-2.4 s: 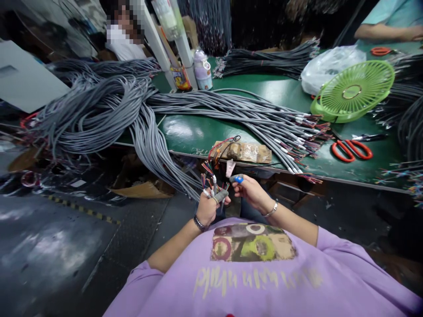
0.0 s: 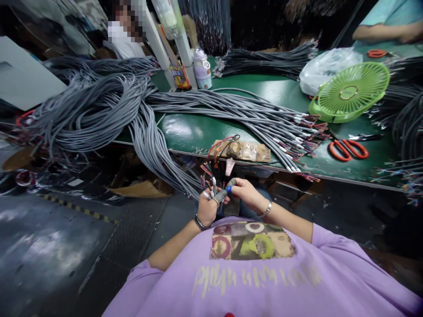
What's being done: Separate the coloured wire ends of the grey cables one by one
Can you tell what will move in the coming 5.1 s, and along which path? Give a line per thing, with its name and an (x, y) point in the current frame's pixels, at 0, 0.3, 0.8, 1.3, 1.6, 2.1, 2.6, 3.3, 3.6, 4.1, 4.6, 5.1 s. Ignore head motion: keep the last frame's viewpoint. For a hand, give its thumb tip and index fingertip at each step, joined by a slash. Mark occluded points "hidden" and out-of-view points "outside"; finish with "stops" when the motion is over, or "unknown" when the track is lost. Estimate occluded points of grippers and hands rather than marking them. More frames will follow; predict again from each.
bunch of grey cables with coloured wire ends: (210, 187) (208, 187) (208, 187) (209, 187) (209, 186) (208, 184) (209, 174) (212, 173) (211, 174) (210, 174) (211, 175) (208, 178)
left hand: (227, 192)/(225, 193) (225, 190)/(223, 193) (227, 193)/(227, 197) (228, 192)/(227, 198) (228, 194)/(228, 200) (227, 190)/(225, 196) (227, 182)/(225, 184) (230, 181)/(229, 184) (230, 183)/(228, 186) (229, 180)/(227, 185) (229, 180)/(228, 183) (227, 182)/(226, 187)
right hand: (228, 189)/(230, 190) (228, 188)/(231, 191) (224, 186)/(226, 189) (227, 185)/(226, 186) (225, 186)/(226, 189) (233, 172)/(231, 179) (232, 161)/(225, 168) (234, 155)/(226, 165) (237, 156)/(225, 167) (232, 161)/(226, 168) (235, 157)/(225, 166) (233, 162)/(227, 169)

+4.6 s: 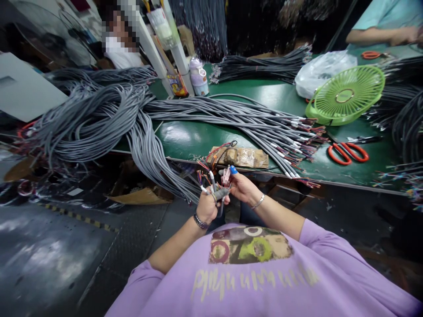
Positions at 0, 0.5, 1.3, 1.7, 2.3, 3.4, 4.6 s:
bunch of grey cables with coloured wire ends: (208, 183) (206, 186) (211, 195) (204, 190) (207, 183) stops
left hand: (227, 188)/(226, 191) (225, 191)/(224, 196) (229, 199)/(227, 202) (224, 194)/(223, 198) (227, 188)/(225, 191) (224, 186)/(224, 191) (222, 186)/(222, 191)
right hand: (233, 164)/(223, 173) (230, 170)/(225, 177) (224, 194)/(227, 196) (233, 176)/(229, 185) (232, 164)/(221, 173) (231, 162)/(223, 172) (230, 166)/(225, 173)

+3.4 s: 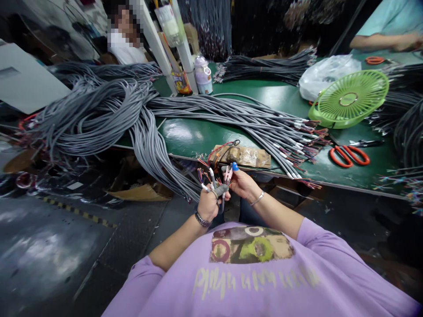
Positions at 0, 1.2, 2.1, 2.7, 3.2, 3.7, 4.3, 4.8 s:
bunch of grey cables with coloured wire ends: (208, 181) (207, 182) (211, 192) (211, 190) (207, 181) (209, 180) (210, 187) (204, 189)
left hand: (226, 184)/(225, 189) (224, 184)/(224, 189) (229, 197)/(228, 200) (227, 194)/(226, 198) (225, 185)/(225, 190) (229, 185)/(228, 190) (228, 191)/(227, 195) (221, 190)/(221, 195)
right hand: (233, 161)/(225, 170) (232, 165)/(227, 171) (228, 193)/(230, 194) (233, 181)/(237, 185) (231, 165)/(225, 174) (234, 163)/(224, 172) (231, 187)/(231, 189) (228, 188)/(230, 191)

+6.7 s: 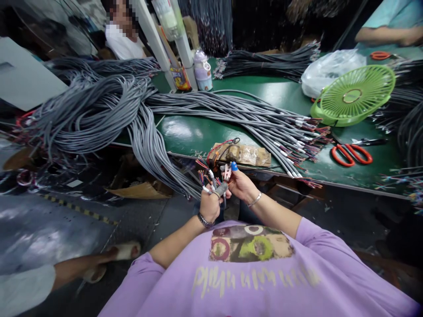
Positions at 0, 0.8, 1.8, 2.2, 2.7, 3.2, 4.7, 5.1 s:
bunch of grey cables with coloured wire ends: (208, 182) (207, 182) (214, 196) (227, 209) (194, 221) (207, 213) (207, 199) (209, 195)
left hand: (227, 183)/(225, 188) (223, 182)/(222, 186) (231, 199)/(231, 193) (233, 217)/(236, 208) (207, 217)/(212, 205) (227, 215)/(233, 209) (225, 198)/(223, 205) (228, 196)/(225, 201)
right hand: (233, 160)/(223, 169) (232, 162)/(224, 169) (241, 186)/(238, 185) (232, 217)/(227, 211) (230, 214)/(225, 210) (219, 226)/(222, 226) (229, 195)/(230, 197) (227, 192)/(229, 193)

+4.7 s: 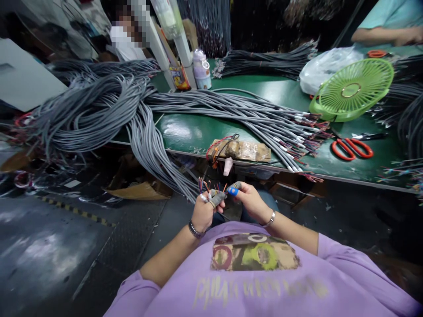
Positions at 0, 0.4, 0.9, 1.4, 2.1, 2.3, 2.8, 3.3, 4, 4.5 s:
bunch of grey cables with coloured wire ends: (206, 195) (208, 190) (208, 186) (209, 179) (211, 178) (209, 180) (209, 178) (209, 179) (210, 183) (212, 183)
left hand: (225, 193)/(222, 200) (228, 191)/(225, 197) (226, 190)/(223, 197) (224, 185)/(223, 190) (227, 186)/(226, 191) (227, 186)/(225, 192) (226, 183)/(226, 188) (226, 184)/(225, 189) (229, 183)/(228, 190) (231, 183)/(228, 189)
right hand: (229, 190)/(230, 193) (227, 187)/(228, 188) (231, 181)/(230, 186) (228, 159)/(224, 168) (235, 157)/(225, 169) (229, 163)/(226, 170) (232, 157)/(223, 166) (236, 157)/(223, 166) (230, 160)/(223, 167) (229, 159)/(224, 166)

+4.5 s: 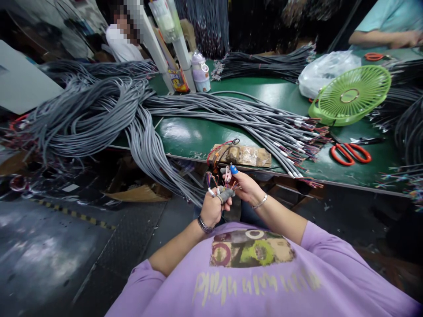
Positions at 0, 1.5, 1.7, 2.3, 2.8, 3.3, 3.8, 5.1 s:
bunch of grey cables with coloured wire ends: (213, 189) (210, 198) (207, 199) (210, 200) (205, 194) (209, 190) (213, 189) (208, 193)
left hand: (232, 190)/(230, 195) (227, 198)/(226, 203) (225, 196)/(223, 202) (227, 200)/(224, 205) (223, 195)/(222, 198) (227, 191)/(225, 194) (232, 190)/(229, 194) (227, 192)/(225, 196)
right hand: (230, 165)/(225, 171) (228, 196)/(230, 196) (228, 200)/(232, 201) (223, 194)/(227, 195) (236, 171)/(231, 180) (232, 166)/(227, 176) (236, 162)/(225, 173) (233, 165)/(226, 173)

